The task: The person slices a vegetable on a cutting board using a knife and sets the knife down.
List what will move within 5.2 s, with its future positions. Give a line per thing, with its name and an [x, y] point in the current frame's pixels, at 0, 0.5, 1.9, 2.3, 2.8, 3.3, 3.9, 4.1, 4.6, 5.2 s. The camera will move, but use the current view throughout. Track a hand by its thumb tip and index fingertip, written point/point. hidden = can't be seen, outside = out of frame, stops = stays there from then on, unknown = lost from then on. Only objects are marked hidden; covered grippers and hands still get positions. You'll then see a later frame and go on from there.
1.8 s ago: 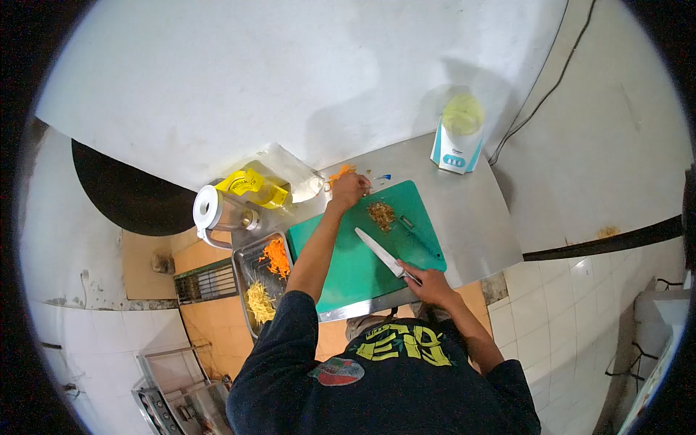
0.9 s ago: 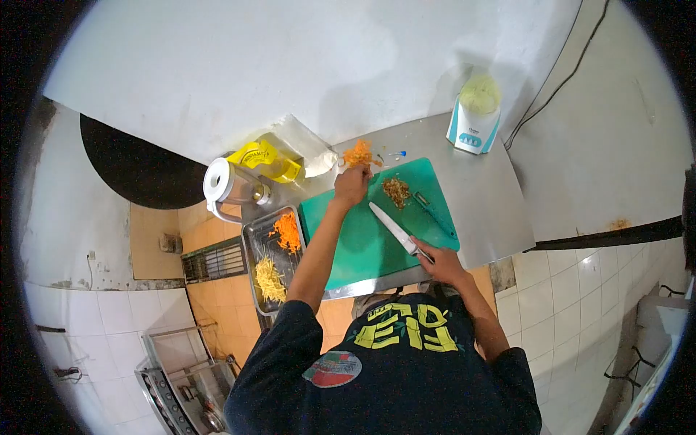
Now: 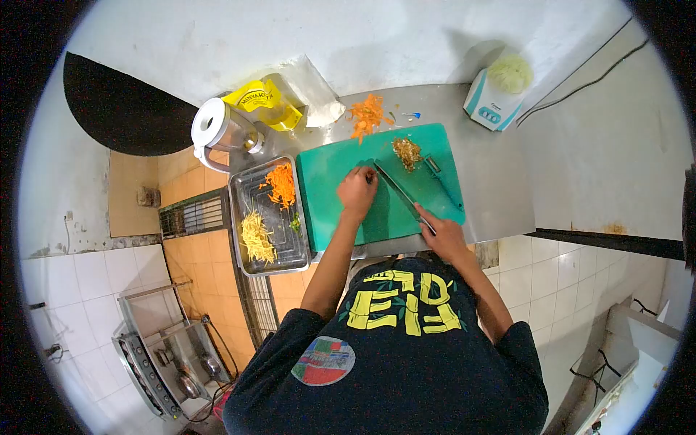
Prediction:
large kitchen knife: [405, 197] [397, 191] [395, 194] [404, 193] [401, 201] [409, 205] [406, 187] [400, 203] [398, 213] [401, 240]
left hand: [374, 176]/[372, 175] [375, 176]/[372, 174] [372, 179]/[370, 176] [372, 178]/[369, 177] [373, 180]/[369, 178] [373, 179]/[369, 178] [356, 181]/[353, 180] [352, 177]/[349, 176] [349, 164]/[314, 157] [359, 178]/[360, 166]
right hand: [423, 226]/[417, 204] [417, 222]/[410, 199] [417, 226]/[409, 203] [424, 225]/[417, 202] [423, 232]/[414, 210] [429, 235]/[421, 212] [423, 218]/[420, 192] [420, 229]/[415, 206] [423, 246]/[418, 221] [412, 283]/[408, 263]

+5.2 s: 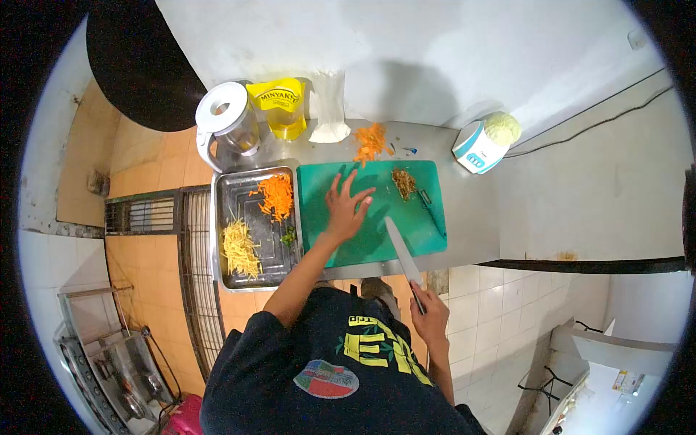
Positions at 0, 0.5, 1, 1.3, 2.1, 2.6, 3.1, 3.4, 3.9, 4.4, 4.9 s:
large kitchen knife: [406, 261] [377, 218] [417, 205] [438, 210] [390, 210] [383, 216] [383, 221] [396, 245] [386, 227] [382, 220] [392, 239]
left hand: [371, 201]/[370, 189] [336, 209]/[347, 198] [391, 156]/[394, 152] [395, 156]/[395, 150] [369, 203]/[367, 200] [370, 204]/[366, 202] [369, 201]/[365, 200] [369, 204]/[366, 201] stops
right hand: [414, 300]/[414, 281] [384, 251]/[387, 238] [425, 230]/[422, 232] [445, 231]/[441, 234] [402, 236]/[408, 240] [391, 241]/[397, 236] [390, 247]/[398, 247] [406, 273]/[413, 270] [393, 256]/[399, 253] [388, 249]/[395, 246] [400, 269]/[408, 268]

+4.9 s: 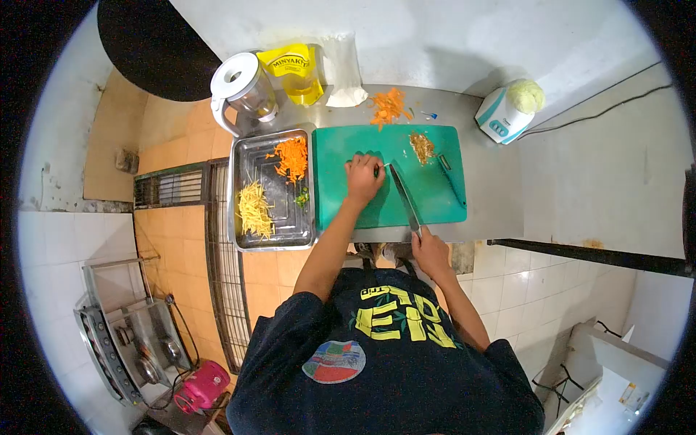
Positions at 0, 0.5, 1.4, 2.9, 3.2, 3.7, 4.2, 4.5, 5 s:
large kitchen knife: [407, 203] [399, 192] [423, 183] [402, 181] [402, 180] [403, 180] [403, 181] [406, 181] [406, 188]
small garlic clove: [383, 165] [381, 163] [369, 151] hidden hidden hidden hidden hidden hidden
left hand: [381, 168]/[379, 165] [382, 166]/[379, 165] [373, 153]/[371, 143] [388, 103]/[384, 101] [378, 98]/[377, 97] [379, 106]/[381, 101] [378, 149]/[377, 145] [373, 158]/[372, 156] [376, 159]/[374, 156]
right hand: [414, 235]/[422, 235] [405, 220]/[413, 220] [426, 209]/[431, 213] [409, 203]/[413, 210] stops

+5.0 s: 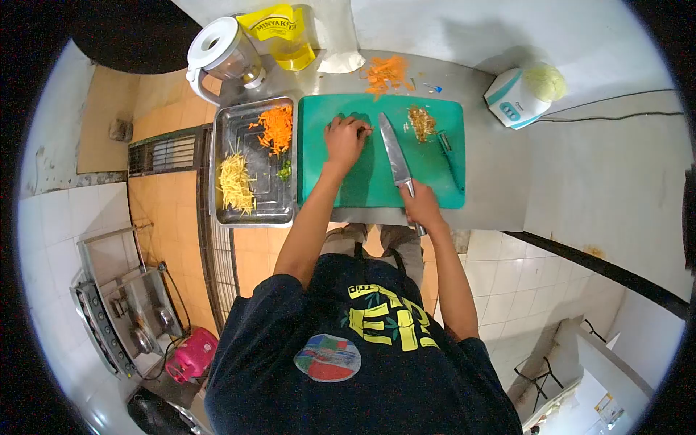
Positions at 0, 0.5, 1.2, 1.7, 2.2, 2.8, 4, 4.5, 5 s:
large kitchen knife: [400, 166] [390, 162] [393, 161] [389, 160] [388, 154] [389, 158] [388, 155] [383, 151] [386, 146]
right hand: [401, 185]/[404, 191] [396, 193]/[404, 195] [396, 195]/[405, 193] [394, 198]/[403, 196] [393, 189]/[404, 182] [394, 192]/[405, 184] [393, 188]/[402, 185] [387, 187]/[397, 180] [390, 179]/[399, 175]

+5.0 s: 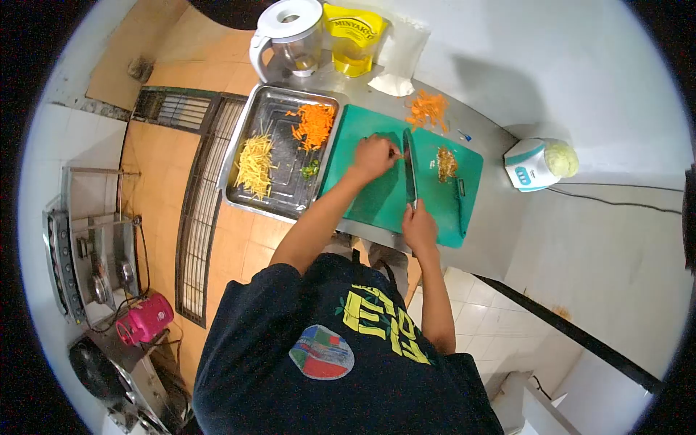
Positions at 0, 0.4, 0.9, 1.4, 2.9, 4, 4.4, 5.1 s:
large kitchen knife: [412, 176] [408, 187] [407, 200] [413, 201] [408, 196] [410, 201] [404, 190] [400, 194]
right hand: [407, 207]/[415, 205] [404, 218]/[412, 216] [404, 230]/[413, 229] [408, 231]/[415, 232] [403, 228]/[410, 227] [407, 236]/[413, 235] [400, 222]/[407, 221] [397, 227]/[403, 230]

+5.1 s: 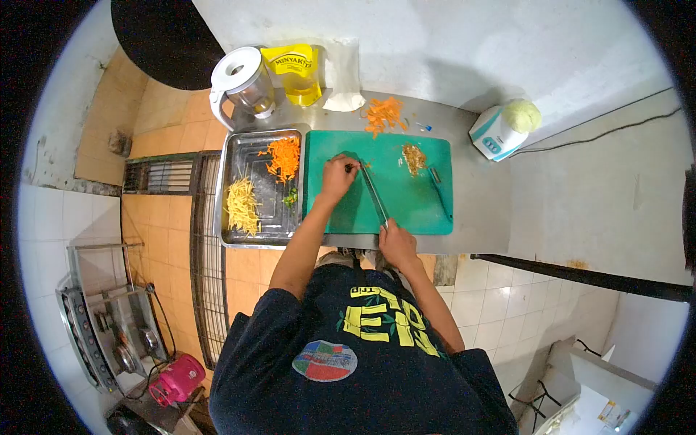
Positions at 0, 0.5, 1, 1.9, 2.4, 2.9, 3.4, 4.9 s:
large kitchen knife: [376, 198] [377, 198] [414, 185] [412, 195] [381, 201] [403, 199] [448, 226] [412, 198]
left hand: [357, 168]/[357, 164] [349, 181]/[351, 175] [335, 179]/[330, 183] [352, 178]/[347, 181] [362, 184]/[353, 162] [407, 227]/[412, 203] [405, 182]/[400, 161] [412, 213]/[414, 186]
right hand: [382, 229]/[389, 230] [380, 226]/[387, 227] [408, 213]/[414, 213] [408, 227]/[415, 227] [387, 235]/[394, 229] [413, 236]/[417, 216] [440, 264]/[449, 249] [400, 206]/[402, 190]

